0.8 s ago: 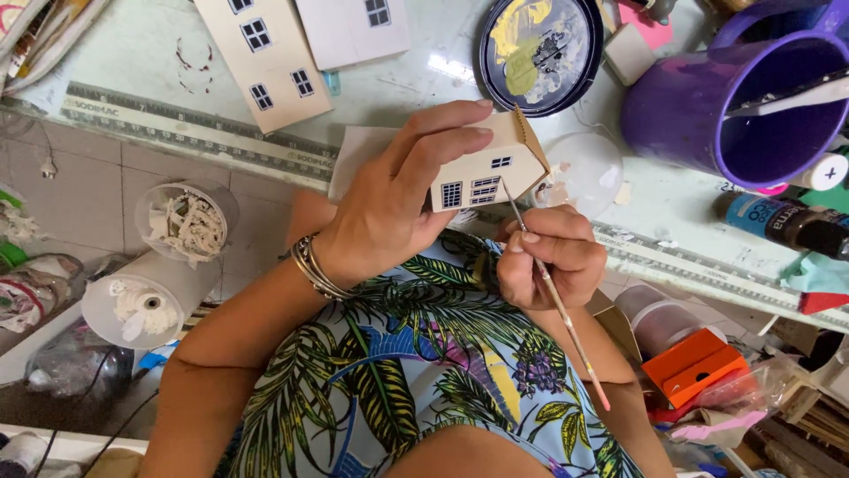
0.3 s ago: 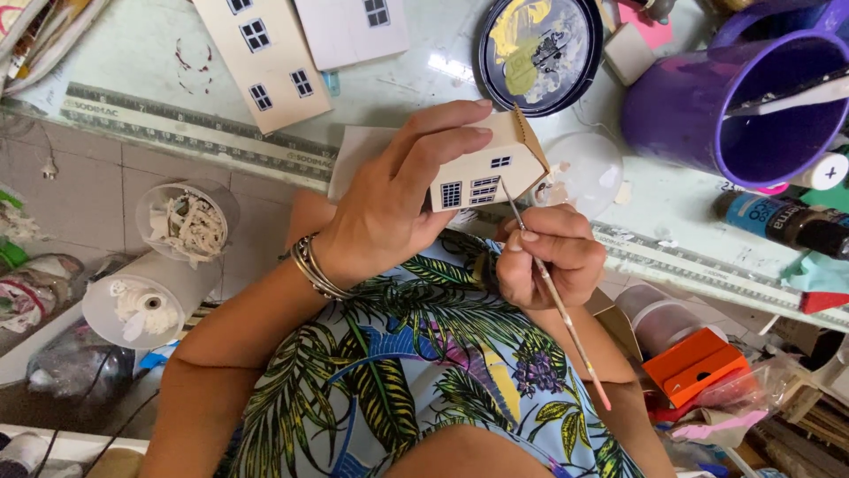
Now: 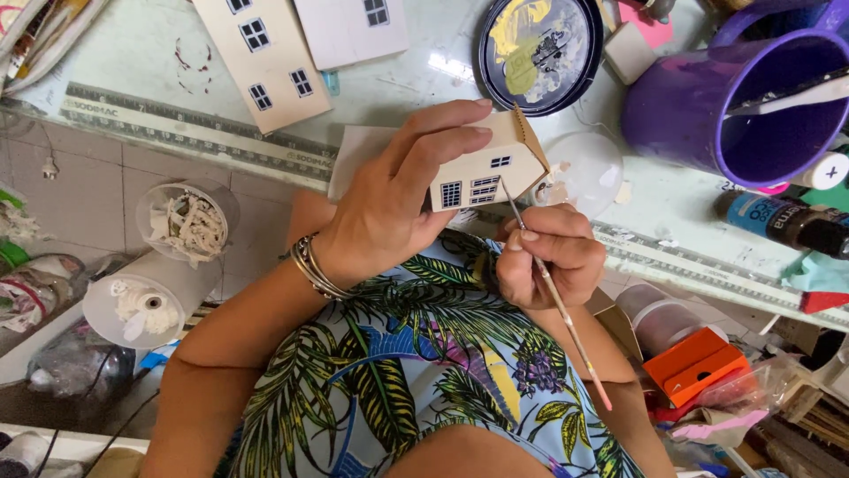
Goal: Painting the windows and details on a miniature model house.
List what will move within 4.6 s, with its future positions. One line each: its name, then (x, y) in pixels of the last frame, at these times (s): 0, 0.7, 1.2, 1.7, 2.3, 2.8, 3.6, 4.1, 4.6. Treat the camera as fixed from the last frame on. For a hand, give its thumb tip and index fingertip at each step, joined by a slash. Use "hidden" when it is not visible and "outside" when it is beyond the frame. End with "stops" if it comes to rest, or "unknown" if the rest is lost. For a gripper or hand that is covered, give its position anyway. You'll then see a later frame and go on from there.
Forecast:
right hand: (515, 234)/(526, 242) (514, 241)/(535, 247) (512, 252)/(533, 249) (516, 241)/(535, 249) (514, 243)/(535, 249) (516, 250)/(526, 254) (508, 250)/(530, 253) (512, 245)/(532, 253) (511, 253)/(532, 254)

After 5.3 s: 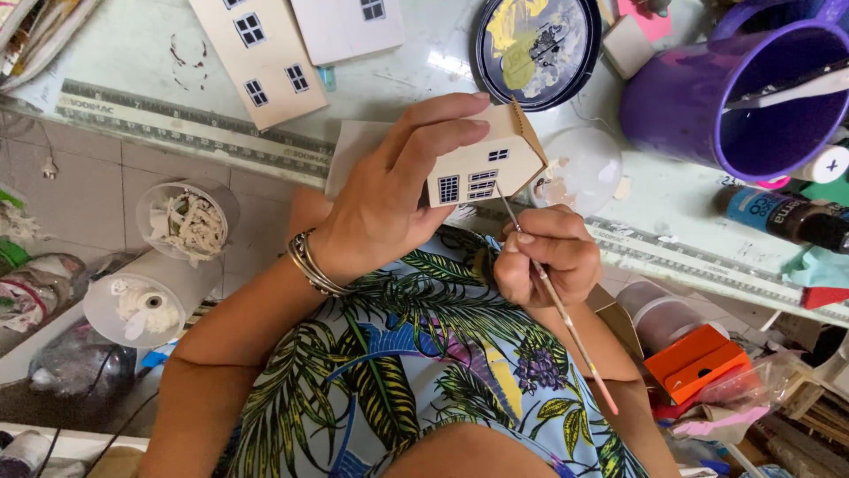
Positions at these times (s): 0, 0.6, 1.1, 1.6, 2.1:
thin paintbrush with pink end: (556, 299) (634, 314) (635, 304) (612, 317) (572, 292)
left hand: (455, 193)/(475, 127) (481, 187)/(483, 128) (471, 179)/(482, 129) (457, 190)/(476, 129) (444, 201)/(471, 129)
right hand: (515, 242)/(535, 250) (596, 249)/(606, 263) (584, 235)/(585, 242) (566, 258)/(603, 282) (519, 228)/(533, 244)

